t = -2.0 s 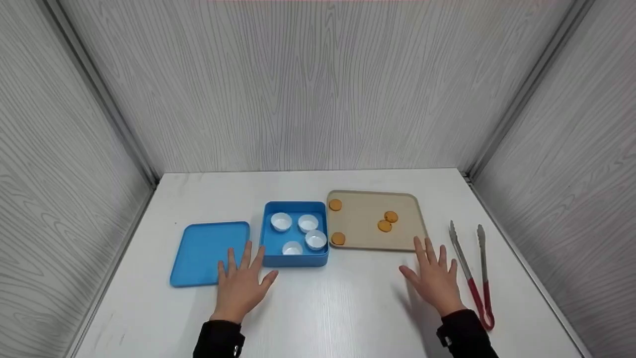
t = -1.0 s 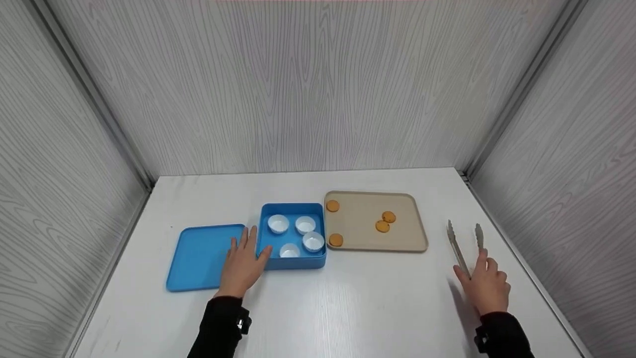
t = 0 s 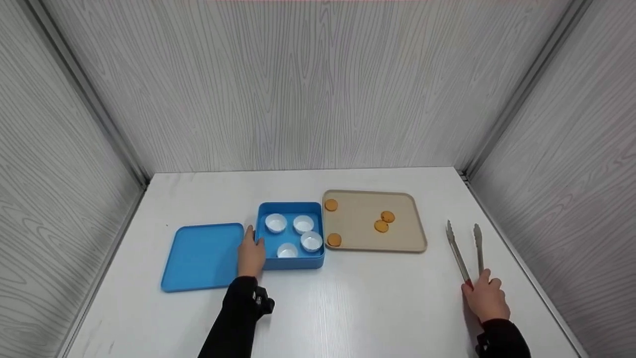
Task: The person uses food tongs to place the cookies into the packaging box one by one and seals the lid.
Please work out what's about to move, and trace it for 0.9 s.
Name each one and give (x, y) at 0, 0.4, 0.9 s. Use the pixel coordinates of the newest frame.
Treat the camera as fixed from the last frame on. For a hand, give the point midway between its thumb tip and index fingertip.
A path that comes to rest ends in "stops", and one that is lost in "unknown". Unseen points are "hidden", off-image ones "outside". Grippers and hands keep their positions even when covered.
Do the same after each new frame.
left hand: (252, 227) (252, 231) (241, 236)

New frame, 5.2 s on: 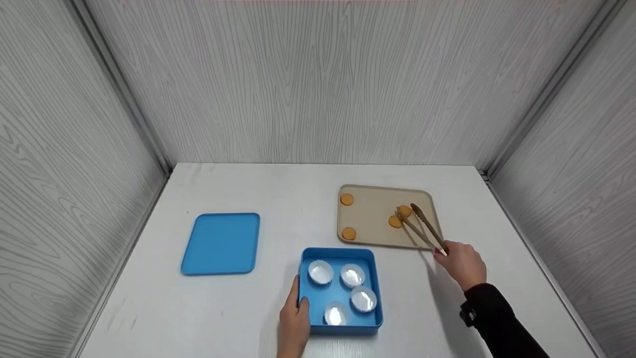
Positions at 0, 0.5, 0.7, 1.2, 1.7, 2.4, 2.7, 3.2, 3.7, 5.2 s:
metal tongs with red handles: (431, 238) (428, 237) (430, 234) (431, 235) (419, 250) (399, 291) (394, 290) (392, 289) (395, 290) (434, 254)
round orange cookie: (404, 211) (404, 211) (409, 209) (409, 208) (385, 213) (355, 266) stops
right hand: (433, 249) (430, 250) (433, 249) (436, 249) (428, 262) (415, 302) (409, 302) (409, 299) (412, 301) (441, 270)

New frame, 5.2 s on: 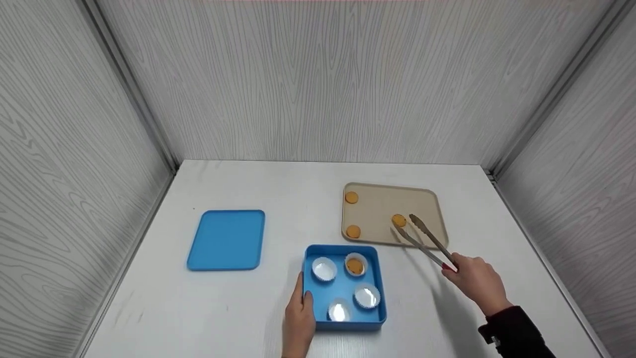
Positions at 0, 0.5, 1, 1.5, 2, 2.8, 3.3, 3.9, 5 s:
metal tongs with red handles: (438, 253) (434, 252) (431, 250) (430, 250) (429, 251) (425, 252) (415, 257) (393, 276) (371, 293)
round orange cookie: (399, 220) (399, 220) (399, 220) (398, 219) (397, 222) (389, 219) (376, 216) (342, 235) (323, 264)
right hand: (445, 268) (440, 266) (435, 264) (436, 264) (436, 266) (434, 269) (424, 268) (403, 284) (382, 303)

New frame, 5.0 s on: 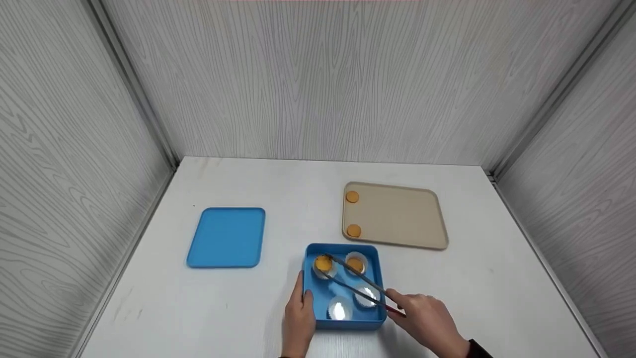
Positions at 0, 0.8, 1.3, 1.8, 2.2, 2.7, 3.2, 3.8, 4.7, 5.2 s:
metal tongs with red handles: (372, 292) (376, 289) (392, 268) (400, 243) (401, 234) (397, 227) (388, 221) (379, 214) (383, 213) (386, 218)
right hand: (383, 302) (385, 298) (404, 277) (410, 252) (409, 247) (404, 238) (397, 232) (388, 224) (390, 223) (392, 228)

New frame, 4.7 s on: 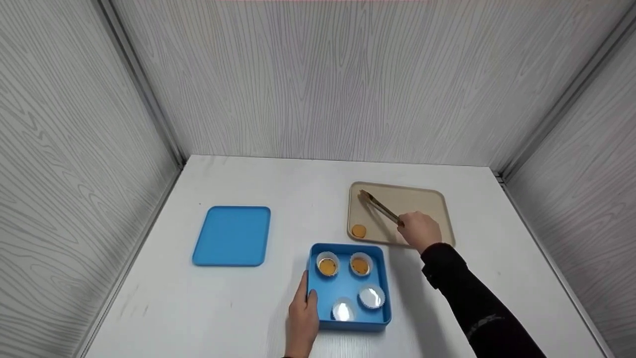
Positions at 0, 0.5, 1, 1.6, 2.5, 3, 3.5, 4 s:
metal tongs with red handles: (389, 214) (391, 218) (397, 227) (404, 241) (410, 283) (413, 299) (416, 307) (414, 306)
round orange cookie: (365, 195) (366, 197) (370, 204) (372, 213) (364, 254) (363, 272) (369, 287) (371, 289)
right hand: (395, 224) (398, 229) (407, 237) (419, 253) (430, 295) (435, 310) (443, 320) (448, 315)

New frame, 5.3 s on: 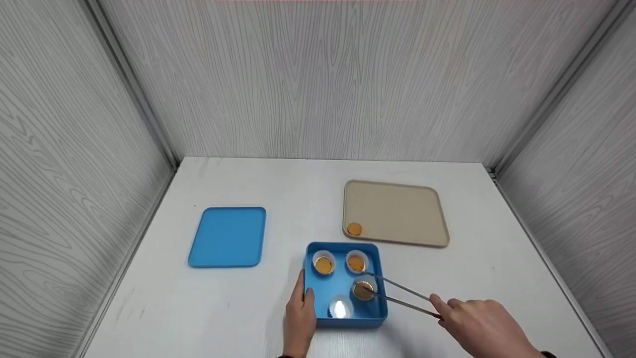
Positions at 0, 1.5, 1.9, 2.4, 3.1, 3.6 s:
metal tongs with red handles: (411, 299) (410, 244) (403, 242) (394, 239) stops
right hand: (435, 311) (424, 255) (415, 254) (407, 250) stops

